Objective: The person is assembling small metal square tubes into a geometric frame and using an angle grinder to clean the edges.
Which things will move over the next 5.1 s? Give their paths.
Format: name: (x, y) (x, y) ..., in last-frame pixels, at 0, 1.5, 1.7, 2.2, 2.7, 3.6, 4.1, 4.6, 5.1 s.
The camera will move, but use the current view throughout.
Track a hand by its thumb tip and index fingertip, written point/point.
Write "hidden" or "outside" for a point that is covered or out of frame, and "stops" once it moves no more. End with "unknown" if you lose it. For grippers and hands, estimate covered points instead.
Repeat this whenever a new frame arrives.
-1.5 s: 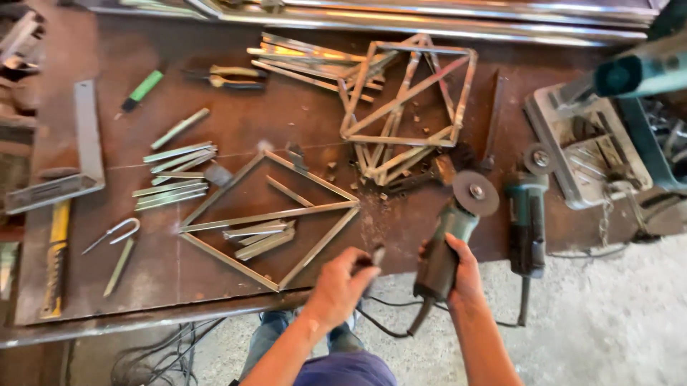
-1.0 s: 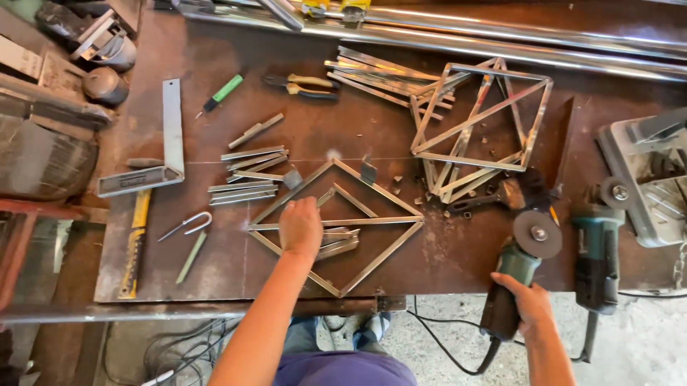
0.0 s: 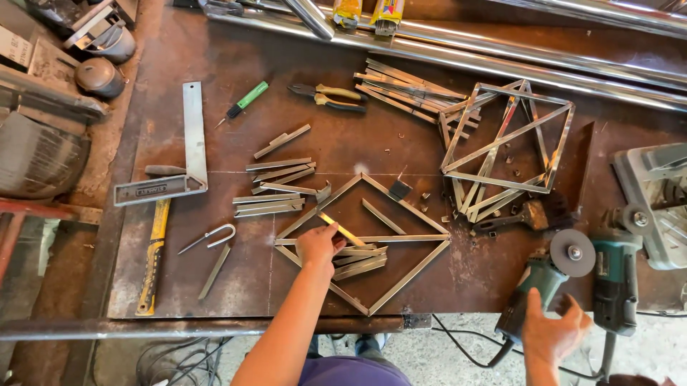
short mitered metal tube: (342, 231) (348, 212) (348, 213) (343, 216) (348, 214) (348, 214) (341, 220) (347, 214) (344, 254)
left hand: (332, 225)/(335, 231) (336, 217)/(336, 220) (339, 218)/(337, 220) (337, 212)/(337, 212) (344, 221)/(344, 215) (344, 218)/(342, 211) (288, 237)/(284, 234) (339, 219)/(338, 218) (362, 263)/(359, 264)
right hand: (532, 291)/(560, 296) (383, 224)/(385, 216) (383, 224)/(385, 216) (385, 219)/(393, 215) (383, 221)/(386, 218) (387, 223)/(393, 215) (442, 242)/(448, 236) (457, 285)/(463, 279) (529, 319)/(533, 317)

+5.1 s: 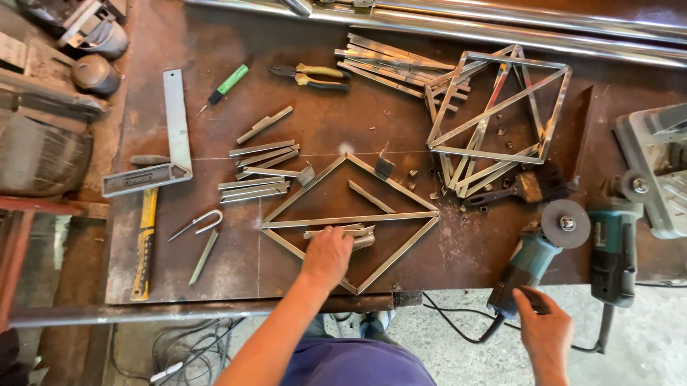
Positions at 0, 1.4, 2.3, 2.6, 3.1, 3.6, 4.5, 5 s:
teal angle grinder with large disc: (534, 257) (530, 255) (537, 252) (538, 255) (539, 252) (540, 253) (548, 257) (544, 259)
short mitered metal tube: (325, 234) (334, 231) (451, 259) (451, 257) (451, 257) (435, 256) (248, 171) (233, 185)
left hand: (345, 243)/(342, 244) (339, 236)/(339, 233) (437, 260)/(436, 261) (438, 259)/(436, 259) (439, 260)/(437, 259) (414, 264)/(413, 266) (236, 183)/(234, 183) (288, 220)/(281, 215)
right hand: (518, 294)/(524, 291) (508, 265)/(518, 272) (513, 264)/(545, 272) (515, 264)/(546, 270) (515, 264)/(548, 270) (519, 264)/(551, 274) (514, 280)/(560, 287) (516, 273)/(549, 281)

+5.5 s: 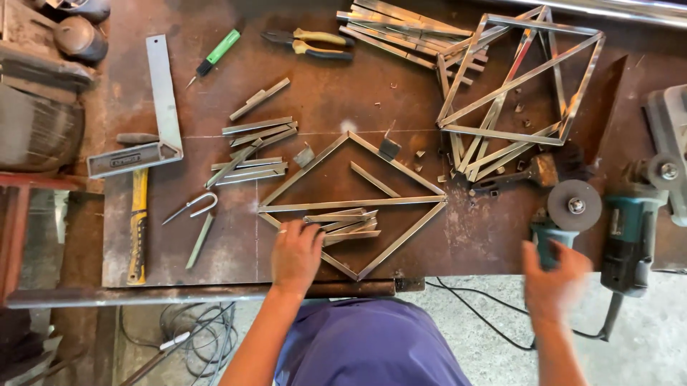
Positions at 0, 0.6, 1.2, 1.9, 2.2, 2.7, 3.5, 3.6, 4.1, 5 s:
short mitered metal tube: (331, 219) (331, 197) (335, 177) (330, 182) (331, 183) (334, 180) (330, 177) (315, 183) (226, 238) (223, 250)
short mitered metal tube: hidden hidden hidden (339, 216) (339, 216) (339, 216) (339, 216) (339, 216) (339, 216) (330, 180)
left hand: (321, 235)/(318, 227) (324, 208)/(320, 204) (326, 183)/(326, 184) (314, 177)/(314, 178) (318, 179)/(321, 178) (328, 188)/(326, 184) (325, 188)/(321, 182) (311, 196)/(307, 187) (246, 241)/(238, 235) (323, 187)/(318, 183)
right hand: (522, 248)/(549, 244) (407, 206)/(416, 195) (376, 190)/(380, 179) (379, 184)/(381, 177) (376, 186)/(376, 179) (375, 186)/(375, 181) (374, 187)/(377, 181) (374, 187)/(380, 178) (401, 199)/(406, 189) (377, 188)/(382, 178)

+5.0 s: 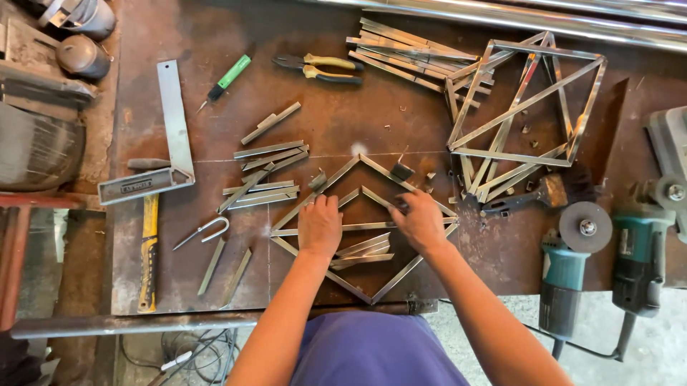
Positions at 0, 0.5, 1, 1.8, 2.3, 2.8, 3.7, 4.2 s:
short mitered metal tube: (342, 202) (347, 202) (348, 201) (346, 202) (348, 201) (341, 210) (319, 230) (321, 257)
left hand: (338, 211)/(333, 207) (344, 211)/(338, 209) (345, 209)/(338, 208) (337, 213)/(338, 204) (338, 213)/(342, 202) (312, 241)/(302, 211) (310, 247)/(308, 240) (312, 265)/(311, 263)
right hand: (392, 211)/(397, 201) (385, 211)/(386, 202) (384, 210)/(385, 201) (395, 213)/(394, 207) (389, 219)/(390, 210) (423, 235)/(427, 200) (393, 216)/(382, 197) (388, 217)/(385, 192)

